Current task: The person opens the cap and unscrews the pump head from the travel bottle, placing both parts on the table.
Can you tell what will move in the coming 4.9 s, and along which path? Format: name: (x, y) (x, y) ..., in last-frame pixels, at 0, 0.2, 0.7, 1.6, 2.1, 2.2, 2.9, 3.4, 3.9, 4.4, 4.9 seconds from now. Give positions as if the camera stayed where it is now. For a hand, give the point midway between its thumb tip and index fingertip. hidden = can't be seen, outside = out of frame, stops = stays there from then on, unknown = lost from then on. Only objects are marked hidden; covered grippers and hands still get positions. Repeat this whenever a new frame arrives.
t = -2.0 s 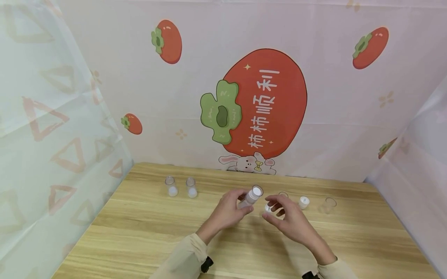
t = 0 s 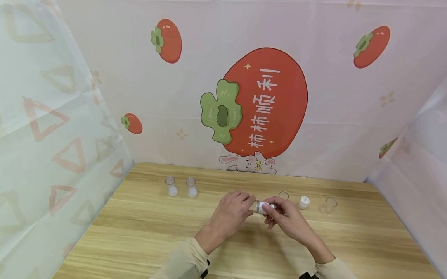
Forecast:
clear travel bottle body: (252, 206) (252, 206) (252, 207) (252, 207) (249, 206) (247, 206) (241, 206) (241, 205) (241, 206) (242, 206) (247, 204)
clear plastic cap: (269, 208) (269, 209) (269, 209) (269, 208) (274, 206) (275, 204) (286, 207) (283, 216) stops
white pump head: (265, 208) (266, 208) (266, 208) (266, 208) (264, 206) (262, 205) (256, 203) (256, 204) (256, 204) (258, 204) (262, 204)
left hand: (251, 208) (251, 209) (252, 210) (253, 210) (250, 209) (248, 209) (242, 207) (242, 208) (243, 209) (245, 209) (248, 206)
right hand: (259, 208) (259, 208) (259, 208) (260, 209) (262, 207) (263, 207) (276, 209) (278, 216) (275, 220) (272, 214) (262, 213)

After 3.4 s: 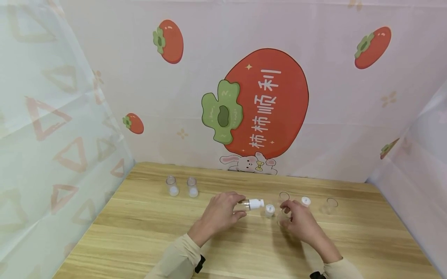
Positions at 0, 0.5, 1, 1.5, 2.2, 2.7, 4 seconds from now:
clear travel bottle body: (242, 205) (242, 206) (243, 206) (247, 204) (253, 207) (254, 207) (250, 212)
white pump head: (256, 204) (257, 204) (259, 204) (263, 204) (268, 207) (269, 207) (268, 211)
left hand: (243, 208) (243, 209) (245, 209) (248, 206) (253, 208) (256, 209) (256, 218)
right hand: (278, 216) (275, 220) (273, 215) (263, 213) (259, 210) (259, 209) (261, 207)

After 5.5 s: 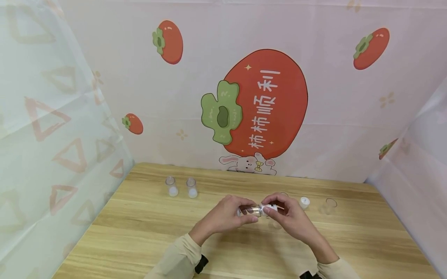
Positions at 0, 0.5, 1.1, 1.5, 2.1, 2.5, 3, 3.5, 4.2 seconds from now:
clear travel bottle body: (249, 211) (248, 208) (246, 210) (244, 208) (243, 207) (243, 207) (243, 208) (243, 208) (230, 195)
white pump head: (269, 209) (269, 206) (277, 207) (285, 206) (294, 205) (294, 211) (293, 214) stops
left hand: (255, 217) (254, 213) (250, 213) (247, 211) (245, 211) (246, 211) (246, 212) (246, 212) (234, 196)
right hand: (260, 208) (260, 210) (267, 210) (275, 204) (287, 206) (288, 213) (288, 217) (287, 216) (288, 213)

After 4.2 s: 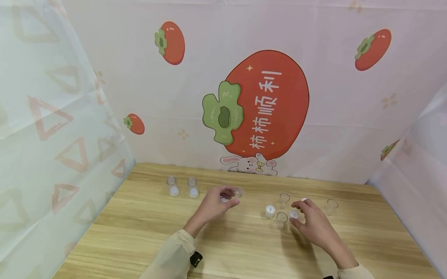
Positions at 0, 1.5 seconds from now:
clear travel bottle body: (231, 195) (220, 192)
left hand: (235, 196) (218, 190)

